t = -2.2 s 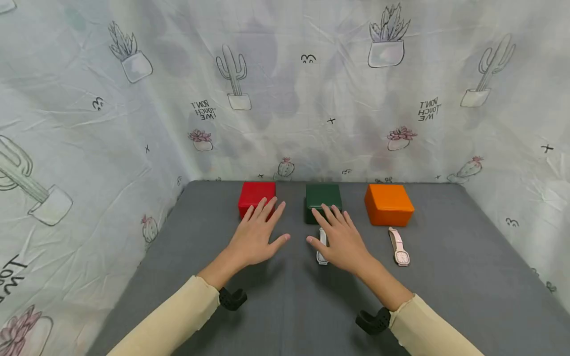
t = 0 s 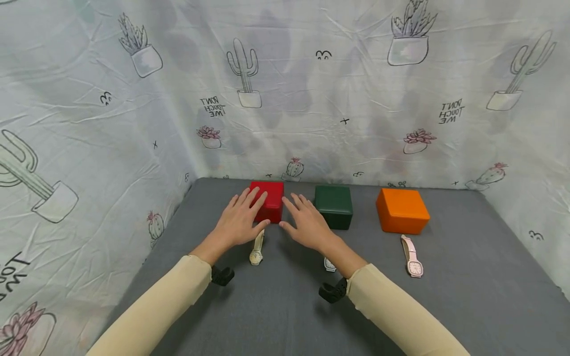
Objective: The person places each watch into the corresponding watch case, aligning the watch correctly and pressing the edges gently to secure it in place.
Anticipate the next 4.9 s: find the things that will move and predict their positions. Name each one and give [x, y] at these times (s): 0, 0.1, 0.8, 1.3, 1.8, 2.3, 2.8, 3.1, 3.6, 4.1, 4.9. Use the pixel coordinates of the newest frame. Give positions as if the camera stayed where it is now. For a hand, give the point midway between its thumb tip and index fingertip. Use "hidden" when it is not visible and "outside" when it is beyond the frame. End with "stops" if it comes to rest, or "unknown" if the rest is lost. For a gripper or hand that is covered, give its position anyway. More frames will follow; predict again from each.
right hand: [279, 212] [278, 212] [272, 210] [272, 206] stops

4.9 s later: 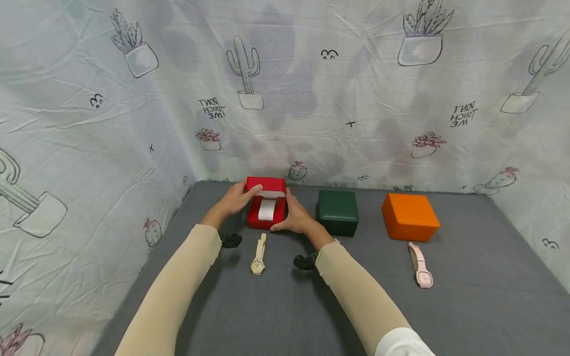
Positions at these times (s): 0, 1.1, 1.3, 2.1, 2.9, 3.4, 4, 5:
white watch cushion: [266, 210] [266, 210] [266, 210] [267, 210] [267, 209] [266, 207] [260, 204] [255, 211]
left hand: [255, 187] [253, 195] [251, 200] [261, 210] [265, 210] [264, 207] [257, 202] [253, 210]

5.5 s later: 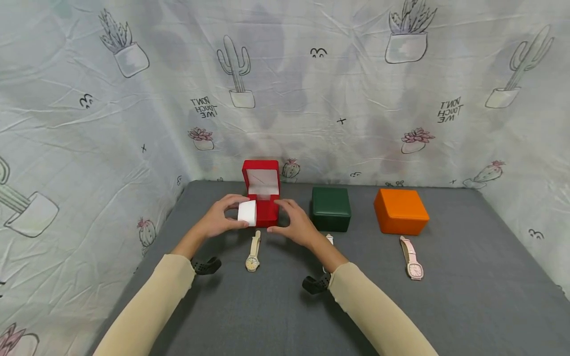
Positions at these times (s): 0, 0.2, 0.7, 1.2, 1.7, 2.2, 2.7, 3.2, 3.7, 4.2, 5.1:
white watch cushion: [247, 213] [245, 215] [241, 223] [238, 232] [234, 239] [231, 243] [235, 246] [235, 248] [238, 242] [241, 236] [247, 236]
cream wristwatch: [254, 255] [254, 255] [254, 255] [254, 255] [254, 255] [254, 255] [255, 252] [255, 254] [254, 249] [255, 244] [254, 238]
left hand: [245, 212] [243, 214] [237, 221] [235, 230] [231, 237] [229, 242] [232, 246] [233, 246] [236, 242] [239, 240] [246, 237]
right hand: [268, 216] [266, 219] [258, 232] [251, 243] [248, 251] [247, 253] [247, 253] [248, 246] [251, 239] [254, 233] [255, 227]

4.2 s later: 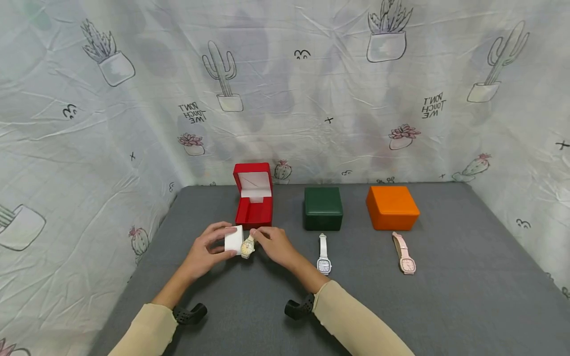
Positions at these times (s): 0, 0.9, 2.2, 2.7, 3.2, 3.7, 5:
cream wristwatch: [248, 246] [247, 241] [253, 238] [257, 249] [257, 250] [254, 255] [255, 256]
right hand: [246, 235] [247, 229] [247, 229] [254, 227] [248, 237] [245, 249] [248, 254]

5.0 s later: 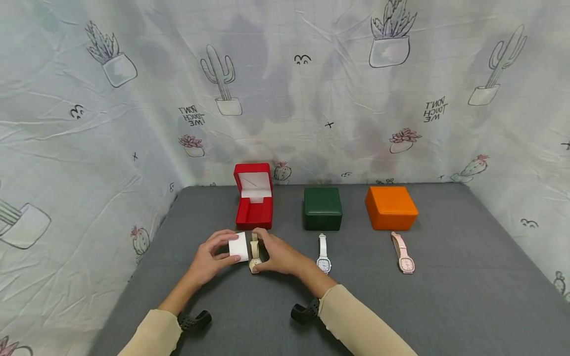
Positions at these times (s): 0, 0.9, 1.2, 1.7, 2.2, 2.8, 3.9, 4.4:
white watch cushion: [239, 247] [239, 247] [240, 249] [241, 248] [239, 235] [245, 232] stops
cream wristwatch: [255, 255] [255, 254] [254, 255] [253, 249] [254, 235] [256, 231] [254, 232] [251, 232]
left hand: [235, 250] [235, 250] [237, 251] [238, 251] [235, 238] [242, 237] stops
right hand: [248, 253] [248, 266] [252, 267] [249, 251] [249, 239] [251, 233] [250, 224] [249, 228]

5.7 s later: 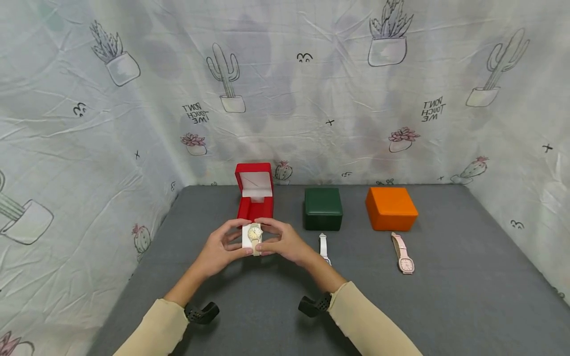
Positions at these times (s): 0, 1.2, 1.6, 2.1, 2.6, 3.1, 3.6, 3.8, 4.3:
white watch cushion: [252, 238] [257, 238] [260, 240] [260, 239] [259, 238] [260, 232] [258, 225] [257, 221] [257, 213]
cream wristwatch: [255, 236] [257, 235] [259, 237] [259, 239] [259, 236] [259, 231] [257, 224] [256, 219] [257, 211]
left hand: [246, 239] [247, 237] [252, 238] [253, 239] [252, 237] [253, 232] [253, 227] [252, 223] [253, 214]
right hand: [252, 236] [253, 234] [256, 226] [256, 228] [255, 233] [256, 229] [257, 222] [260, 219] [260, 216]

